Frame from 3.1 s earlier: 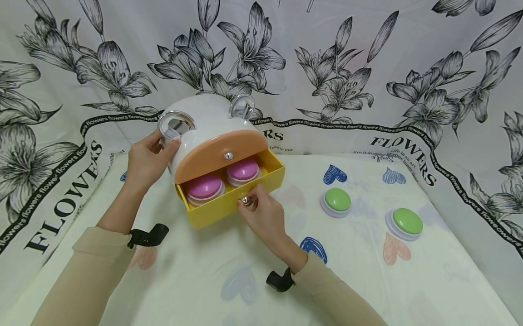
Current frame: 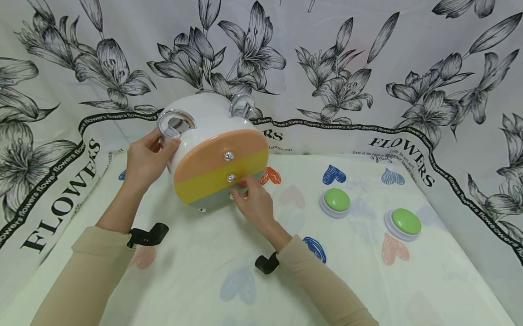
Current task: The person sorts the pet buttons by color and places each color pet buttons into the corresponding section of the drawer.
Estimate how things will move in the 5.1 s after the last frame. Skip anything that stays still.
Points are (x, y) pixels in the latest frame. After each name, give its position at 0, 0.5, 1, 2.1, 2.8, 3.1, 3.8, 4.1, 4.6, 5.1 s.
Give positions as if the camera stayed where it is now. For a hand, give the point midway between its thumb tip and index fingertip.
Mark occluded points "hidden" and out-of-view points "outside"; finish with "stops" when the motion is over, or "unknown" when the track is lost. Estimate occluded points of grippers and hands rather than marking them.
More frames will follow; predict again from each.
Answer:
gray-green drawer: (221, 197) (221, 197) (221, 197) (225, 196) (231, 198) (233, 200) (235, 204) (236, 206) (237, 209) (238, 211)
right hand: (228, 188) (226, 197) (226, 197) (228, 199) (234, 208) (236, 211) (242, 221) (244, 225) (247, 230) (249, 234)

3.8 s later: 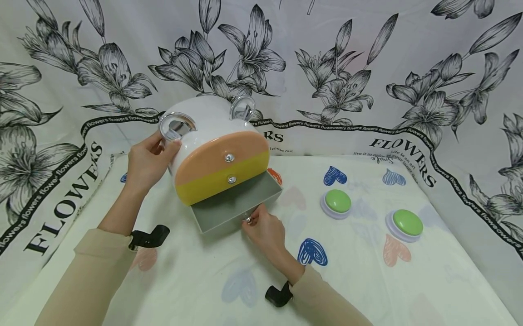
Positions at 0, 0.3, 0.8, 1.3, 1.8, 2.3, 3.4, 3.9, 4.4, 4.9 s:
gray-green drawer: (236, 206) (237, 207) (238, 210) (239, 212) stops
right hand: (243, 222) (245, 226) (248, 231) (250, 235) (252, 240) (253, 243) (290, 220) (321, 196) (336, 194) (336, 200)

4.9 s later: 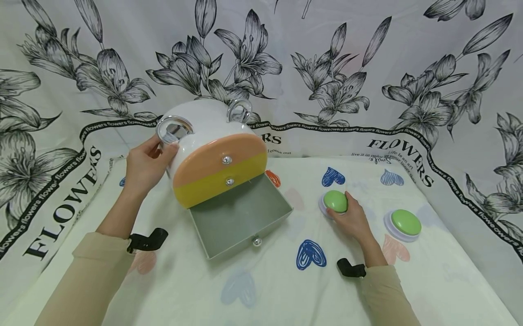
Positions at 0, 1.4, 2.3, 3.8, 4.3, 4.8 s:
green pet button: (334, 203) (329, 193) (295, 188) (240, 207) (234, 207) (232, 208)
right hand: (334, 201) (328, 192) (293, 188) (236, 206) (230, 206) (229, 206)

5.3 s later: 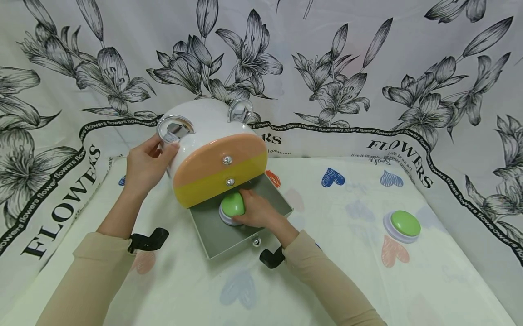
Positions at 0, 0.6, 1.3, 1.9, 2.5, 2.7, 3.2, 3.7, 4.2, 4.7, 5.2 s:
green pet button: (404, 225) (404, 225) (404, 225) (404, 225) (404, 225) (403, 224) (403, 225) (403, 223) (385, 208) (352, 196) (316, 192)
right hand: (230, 205) (242, 193) (295, 193) (355, 193) (398, 207) (402, 215) (406, 225) (405, 223) (386, 207) (352, 194) (314, 191)

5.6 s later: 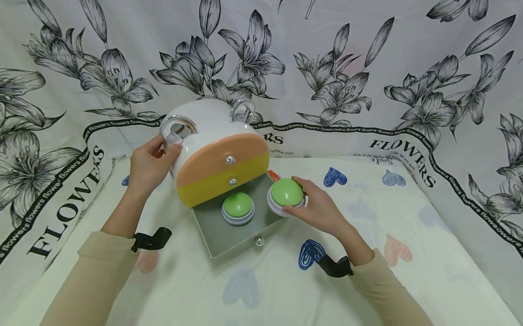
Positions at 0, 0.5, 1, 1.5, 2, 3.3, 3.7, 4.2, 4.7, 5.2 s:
green pet button: (286, 196) (266, 206) (260, 213) stops
right hand: (282, 194) (259, 206) (253, 212) (251, 213) (250, 213) (251, 206) (261, 211) (267, 237) (259, 245) (255, 246)

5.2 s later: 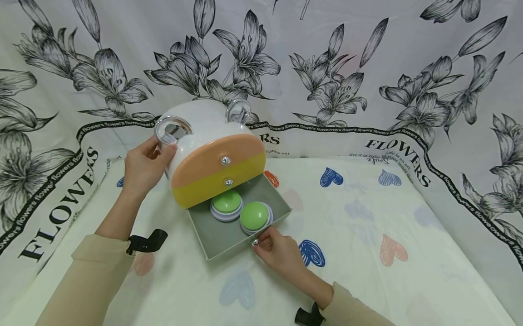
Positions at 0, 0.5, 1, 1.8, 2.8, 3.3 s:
gray-green drawer: (238, 218) (237, 216) (234, 210) (229, 203) (224, 200) (222, 200)
right hand: (251, 247) (250, 242) (241, 231) (233, 215) (226, 205) (224, 202)

